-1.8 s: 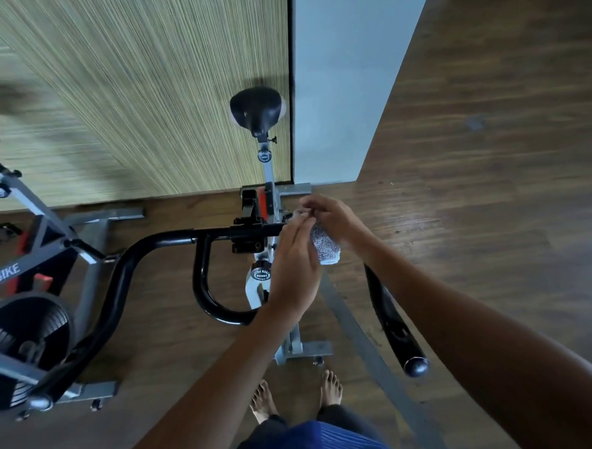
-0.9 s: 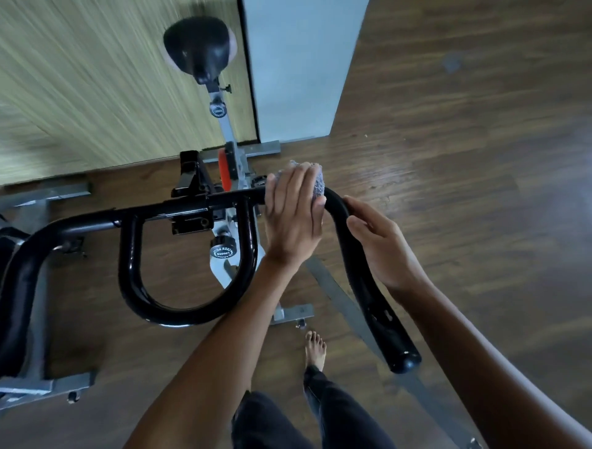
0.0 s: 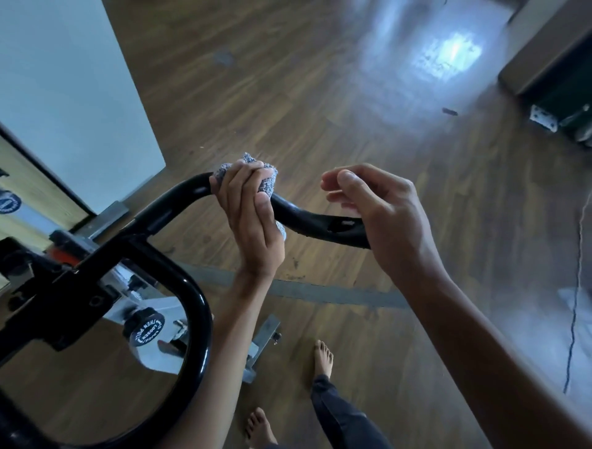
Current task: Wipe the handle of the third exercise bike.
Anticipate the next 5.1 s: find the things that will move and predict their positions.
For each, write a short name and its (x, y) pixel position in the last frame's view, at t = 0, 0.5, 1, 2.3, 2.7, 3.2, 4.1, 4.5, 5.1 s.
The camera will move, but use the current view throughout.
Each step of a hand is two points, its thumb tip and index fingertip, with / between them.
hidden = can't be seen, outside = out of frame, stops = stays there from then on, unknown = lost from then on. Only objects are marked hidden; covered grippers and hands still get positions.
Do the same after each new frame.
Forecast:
grey cleaning cloth: (255, 182) (282, 203) (320, 219) (332, 243) (312, 268) (279, 206) (420, 227) (502, 281) (372, 275)
left hand: (251, 193)/(261, 175) (265, 197)/(278, 175) (300, 219)/(313, 202) (313, 208)/(324, 202) (277, 197)/(294, 186) (202, 253)/(191, 236) (253, 217)/(238, 210) (329, 253)/(307, 237) (359, 236)/(375, 234)
right hand: (346, 174)/(324, 183) (361, 232)/(366, 213) (377, 243)/(385, 218) (411, 236)/(391, 219) (295, 192)/(300, 197) (280, 224)/(301, 180) (432, 203)/(418, 122) (503, 274)/(500, 216) (373, 267)/(389, 254)

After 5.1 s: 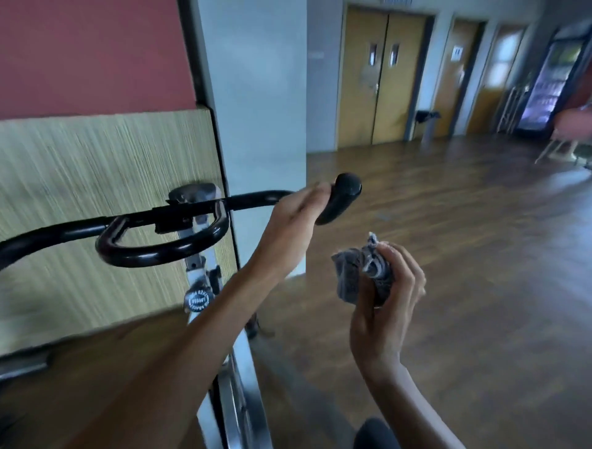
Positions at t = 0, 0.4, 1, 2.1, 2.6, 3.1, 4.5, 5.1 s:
grey cleaning cloth: (362, 271) (340, 255) (318, 217) (285, 207) (266, 227) (247, 248) (239, 248) (244, 377)
left hand: (326, 185)/(350, 200) (323, 190)/(344, 196) (319, 184)/(345, 199) (203, 217)/(195, 205) (190, 221)/(193, 202) (193, 226)/(199, 205) (200, 254)/(188, 223) (114, 355)/(122, 300)
right hand: (367, 267)/(378, 244) (355, 249)/(355, 242) (323, 209)/(355, 190) (298, 206)/(325, 197) unknown

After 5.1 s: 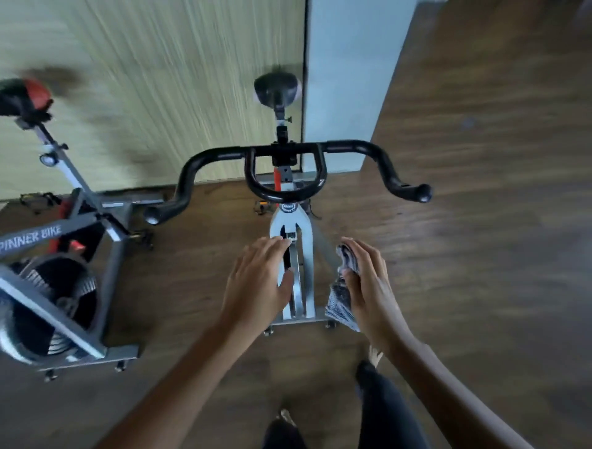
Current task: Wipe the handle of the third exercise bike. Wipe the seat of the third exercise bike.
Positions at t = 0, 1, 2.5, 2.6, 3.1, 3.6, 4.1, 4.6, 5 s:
grey cleaning cloth: (343, 290) outside (371, 63) (350, 75) (292, 94) (282, 99) (284, 96) (283, 95) (292, 90)
left hand: (291, 267)/(287, 240) outside (341, 61)/(335, 61) (322, 74)/(317, 74) (280, 100)/(274, 97) (276, 106)/(275, 99) (275, 109)/(272, 101) (276, 106)/(274, 98) (290, 106)/(281, 95)
right hand: (348, 269)/(345, 240) outside (363, 53)/(350, 50) (345, 68)/(332, 65) (296, 99)/(287, 91) (283, 106)/(274, 97) (285, 100)/(278, 85) (284, 102)/(279, 86) (299, 97)/(289, 85)

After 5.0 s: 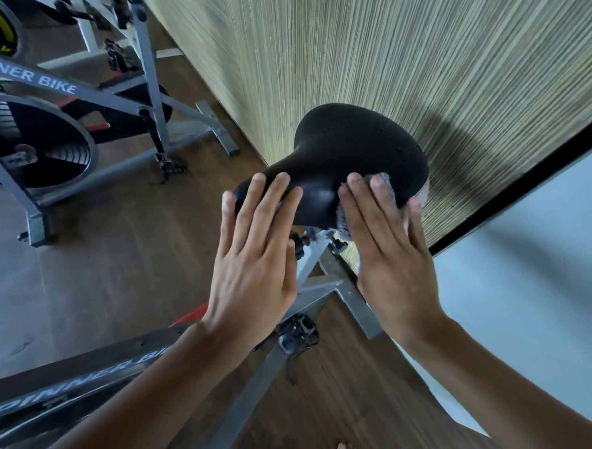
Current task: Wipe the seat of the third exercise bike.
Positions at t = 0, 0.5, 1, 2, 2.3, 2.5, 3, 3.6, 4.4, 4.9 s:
grey cleaning cloth: (368, 204) (419, 205) (420, 209) (340, 108) (386, 146) (404, 184) (399, 160) (384, 141) (363, 119) (369, 117)
left hand: (280, 237)/(286, 188) (315, 219)/(307, 168) (324, 218)/(313, 160) (327, 171)/(320, 139) (327, 173)/(320, 143) (327, 174)/(319, 142) (300, 192)/(288, 150) (296, 197)/(279, 157) (293, 206)/(279, 160) (290, 201)/(279, 160)
right hand: (379, 234)/(358, 185) (423, 198)/(447, 155) (420, 161)/(402, 161) (288, 85)/(282, 116) (375, 106)/(360, 111) (417, 143)/(409, 139) (391, 132)/(412, 107) (383, 137)/(381, 116) (300, 117)/(289, 115) (320, 106)/(312, 97)

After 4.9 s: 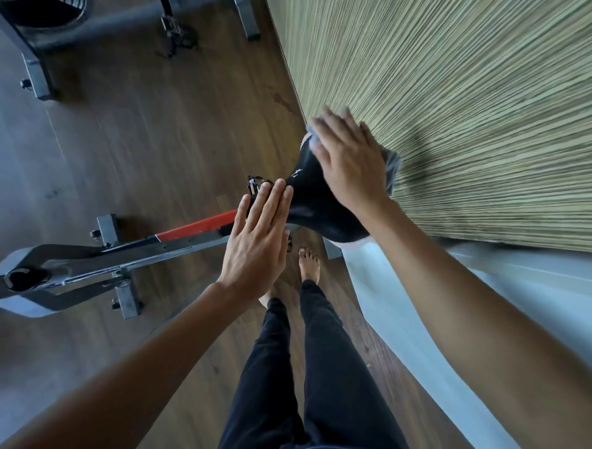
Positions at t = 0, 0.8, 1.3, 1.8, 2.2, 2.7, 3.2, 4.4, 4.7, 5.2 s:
grey cleaning cloth: (363, 162) (335, 194) (324, 204) (269, 220) (268, 199) (320, 184) (337, 160) (290, 199) (284, 194) (342, 171)
left hand: (279, 226)/(280, 189) (295, 218)/(291, 179) (334, 193)/(308, 164) (270, 209)/(243, 182) (315, 212)/(300, 165) (332, 204)/(323, 161) (352, 147)/(349, 113) (297, 178)/(301, 161) (299, 191)/(284, 175) (363, 198)/(360, 155)
right hand: (326, 142)/(326, 119) (329, 177)/(324, 160) (356, 171)/(349, 156) (346, 177)/(344, 159) (347, 168)/(344, 154) (371, 164)/(364, 150) (369, 169)/(369, 153) (355, 178)/(362, 150) (353, 178)/(362, 149) (397, 180)/(401, 163)

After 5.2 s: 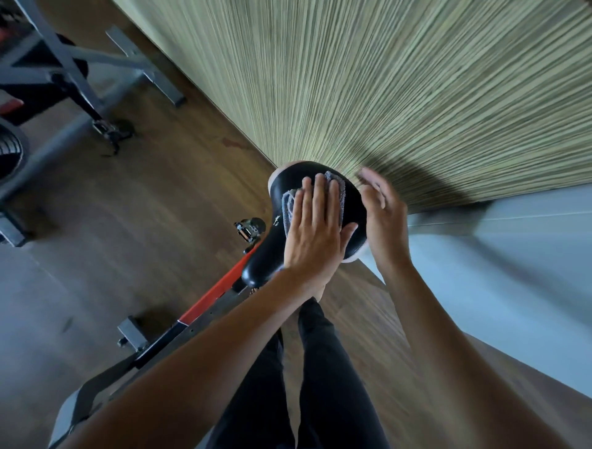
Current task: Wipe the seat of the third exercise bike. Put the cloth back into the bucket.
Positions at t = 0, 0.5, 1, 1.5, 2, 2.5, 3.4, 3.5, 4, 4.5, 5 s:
grey cleaning cloth: (314, 202) (313, 220) (326, 225) (326, 218) (325, 221) (324, 223) (334, 243) (345, 261) outside outside outside
left hand: (342, 217)/(323, 181) (297, 220)/(292, 192) (298, 218)/(293, 190) (285, 229)/(277, 201) (281, 236)/(272, 211) (279, 235)/(272, 212) (242, 254)/(237, 207) (232, 276)/(226, 225) outside outside outside
right hand: (363, 188)/(359, 171) (324, 195)/(333, 175) (349, 199)/(349, 176) (321, 198)/(326, 170) (309, 224)/(324, 187) (302, 227)/(317, 193) (334, 240)/(331, 199) (347, 256)/(339, 210) outside outside outside

